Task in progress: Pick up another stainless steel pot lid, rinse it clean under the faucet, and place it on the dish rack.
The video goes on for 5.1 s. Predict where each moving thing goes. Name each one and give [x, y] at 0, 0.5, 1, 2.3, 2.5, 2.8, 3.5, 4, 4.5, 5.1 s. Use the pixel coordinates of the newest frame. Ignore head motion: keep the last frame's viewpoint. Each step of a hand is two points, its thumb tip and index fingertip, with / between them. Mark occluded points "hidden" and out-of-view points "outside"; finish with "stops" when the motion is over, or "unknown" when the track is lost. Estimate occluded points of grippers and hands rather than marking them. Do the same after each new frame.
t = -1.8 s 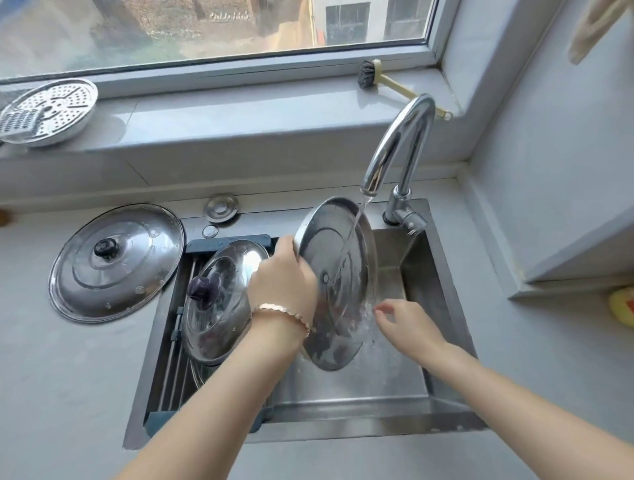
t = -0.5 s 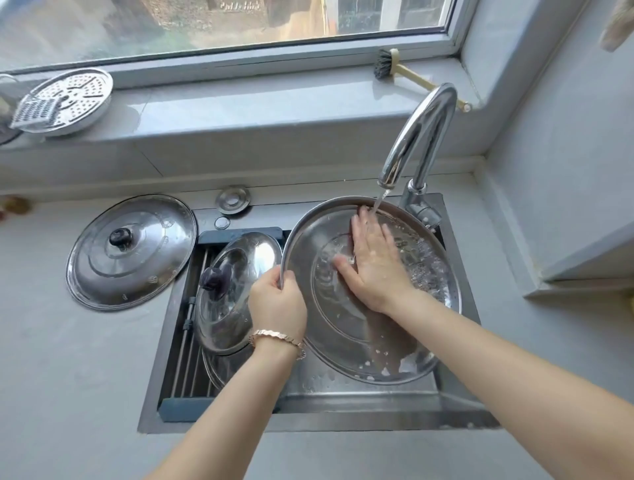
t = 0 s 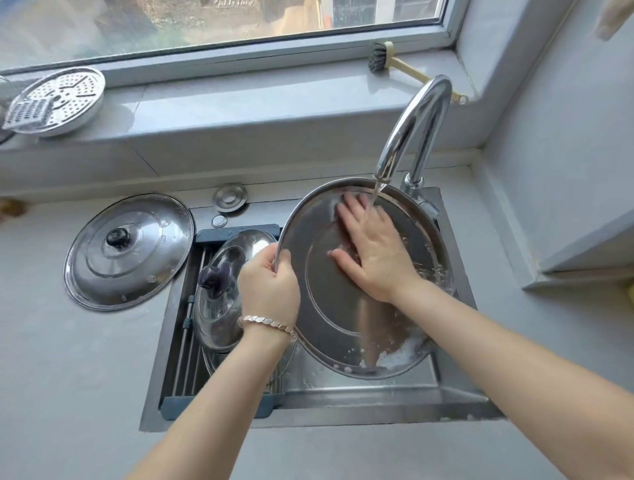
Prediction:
steel pot lid with white knob: [364, 277] [327, 234] [313, 228] [361, 283] [392, 309] [395, 291] [359, 284] [348, 275] [353, 288] [345, 293]
left hand: [280, 248]/[281, 275] [259, 236]/[273, 243] [240, 234]/[247, 243] [308, 255]/[299, 230] [333, 294]/[328, 275] [354, 252]/[335, 283] [280, 283]/[300, 291] [289, 259]/[300, 273] [351, 229]/[336, 246] [345, 243]/[331, 260]
right hand: [335, 245]/[342, 201] [321, 315]/[324, 313] [328, 341]/[319, 319] [410, 273]/[401, 273] [410, 304]/[405, 305] [434, 292]/[418, 321] [417, 250]/[408, 258] [405, 266]/[400, 265] [415, 247]/[426, 235] [390, 242]/[395, 229]

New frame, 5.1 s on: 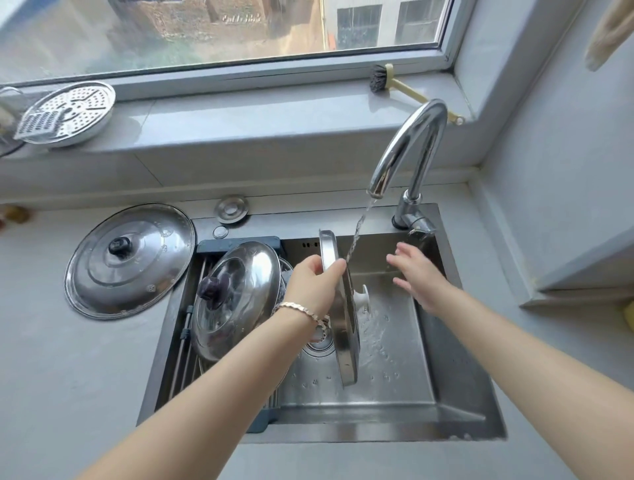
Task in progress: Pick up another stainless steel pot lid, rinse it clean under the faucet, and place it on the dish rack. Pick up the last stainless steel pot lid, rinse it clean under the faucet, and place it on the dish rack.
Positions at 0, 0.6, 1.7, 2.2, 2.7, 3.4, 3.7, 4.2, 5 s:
steel pot lid with white knob: [343, 307] [341, 324] [221, 333] [214, 335] stops
large steel pot lid with black knob: [130, 260] [130, 260] [130, 260] [130, 260] [123, 256] [166, 215] [278, 283] [334, 298] [336, 281]
left hand: [343, 257]/[329, 274] [288, 300]/[290, 316] [117, 386]/[117, 396] [120, 331]/[135, 326] [125, 304]/[121, 294] [86, 282]/[84, 270] [166, 277]/[175, 274] [243, 244]/[262, 270] [262, 224]/[265, 256]
right hand: [388, 257]/[393, 244] [366, 309]/[368, 323] [182, 340]/[203, 318] [166, 293]/[187, 286] [199, 257]/[205, 260] [269, 224]/[268, 243] [381, 257]/[356, 269] [424, 275]/[417, 292] [419, 230]/[406, 251]

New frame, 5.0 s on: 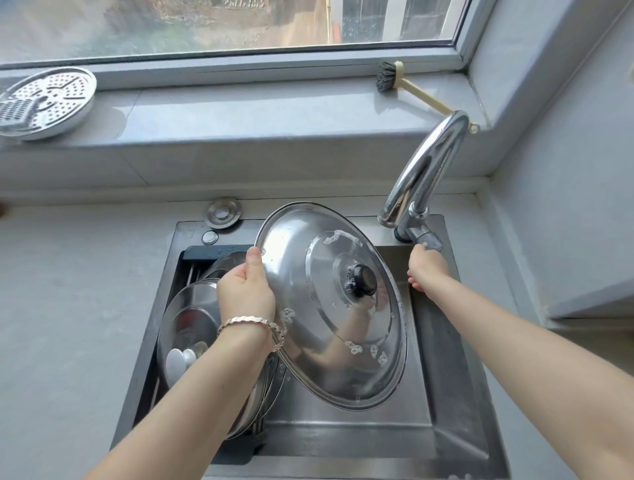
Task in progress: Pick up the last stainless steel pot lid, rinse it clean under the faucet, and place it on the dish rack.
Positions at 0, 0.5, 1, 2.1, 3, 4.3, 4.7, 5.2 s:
large steel pot lid with black knob: [332, 304] [331, 296] [305, 271] [332, 319] [344, 346] [352, 330] [332, 296] [319, 293]
left hand: [250, 244]/[252, 283] [242, 244]/[251, 279] [217, 259]/[248, 293] [237, 271]/[264, 312] [269, 279]/[279, 333] [281, 259]/[290, 305] [250, 243]/[251, 294] [232, 249]/[253, 293]
right hand: [424, 247]/[409, 268] [425, 257]/[412, 274] [347, 278]/[369, 256] [360, 244]/[363, 227] [323, 243]/[338, 234] [325, 224]/[338, 207] [290, 360]/[269, 324] [279, 342]/[259, 304]

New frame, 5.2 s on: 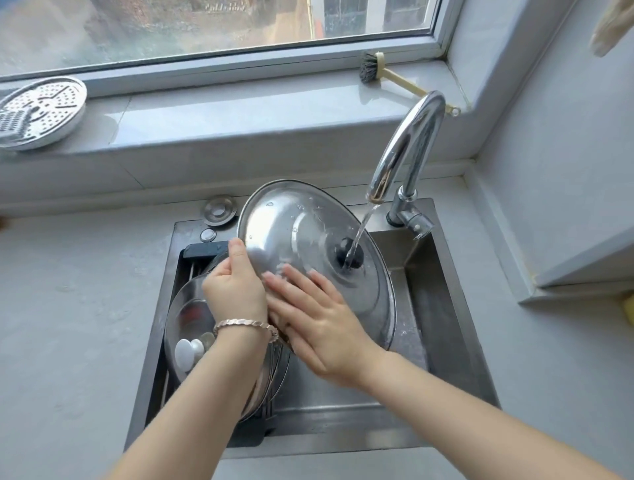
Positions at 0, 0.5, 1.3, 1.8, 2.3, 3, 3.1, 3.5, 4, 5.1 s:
large steel pot lid with black knob: [317, 272] [327, 300] [424, 316] [369, 313] [376, 317] [326, 309] [320, 309] [345, 327] [361, 341] [351, 323]
left hand: [232, 235]/[255, 275] [265, 247]/[266, 281] [334, 321]/[335, 343] [282, 292]/[295, 314] [288, 290]/[301, 312] [265, 277]/[263, 301] [263, 276]/[273, 277] [285, 306]/[297, 287] [298, 321]/[308, 288] [295, 324]/[298, 303]
right hand: [283, 318]/[261, 286] [332, 395]/[327, 289] [489, 265]/[478, 252] [361, 285]/[383, 248] [317, 310]/[319, 256] [357, 348]/[355, 307] [386, 340]/[390, 312] [351, 270]/[379, 254] [312, 280]/[320, 233] [347, 240]/[380, 217]

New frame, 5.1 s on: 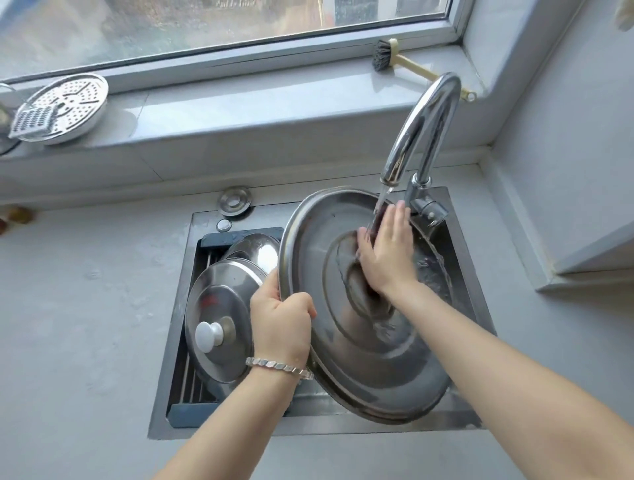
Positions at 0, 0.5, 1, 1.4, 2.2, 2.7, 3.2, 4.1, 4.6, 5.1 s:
large steel pot lid with black knob: [367, 303] [316, 259] [387, 294] [395, 265] [357, 273] [421, 297] [300, 277] [374, 287] [353, 296] [343, 320]
left hand: [312, 304]/[315, 283] [270, 286]/[269, 258] [307, 324]/[304, 300] [311, 286]/[320, 290] [346, 253]/[345, 266] [313, 288]/[329, 314] [197, 221]/[224, 255] [377, 202]/[373, 227] [333, 241]/[333, 257] [316, 243]/[320, 265]
right hand: [361, 226]/[394, 204] [390, 293]/[380, 277] [466, 248]/[463, 259] [479, 209]/[480, 206] [373, 311]/[364, 291] [506, 243]/[489, 251] [381, 273]/[361, 285] [432, 266]/[434, 251] [400, 226]/[405, 213] [356, 280]/[357, 297]

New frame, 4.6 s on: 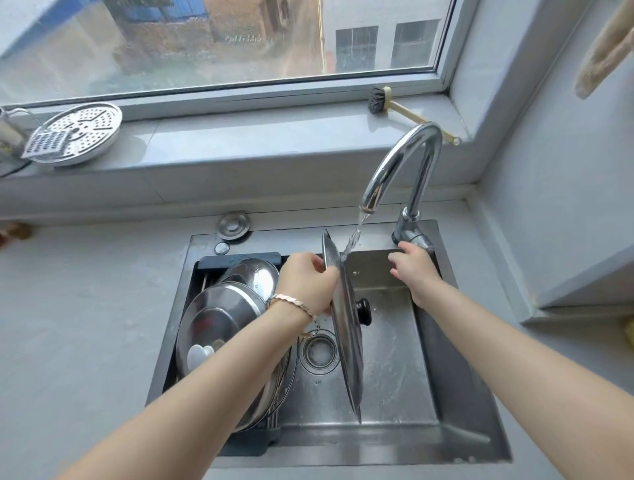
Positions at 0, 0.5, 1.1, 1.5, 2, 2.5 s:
large steel pot lid with black knob: [346, 322] [336, 344] [314, 334] [224, 305] [227, 310] [216, 311]
left hand: [329, 268]/[328, 283] [314, 271]/[317, 291] [171, 371]/[184, 369] [130, 365]/[143, 358] [125, 357]/[137, 350] [133, 358]/[148, 352]
right hand: [392, 255]/[396, 243] [349, 306]/[350, 323] [326, 307]/[329, 318] [192, 259]/[212, 256] [186, 289]/[197, 285] [191, 294]/[199, 279]

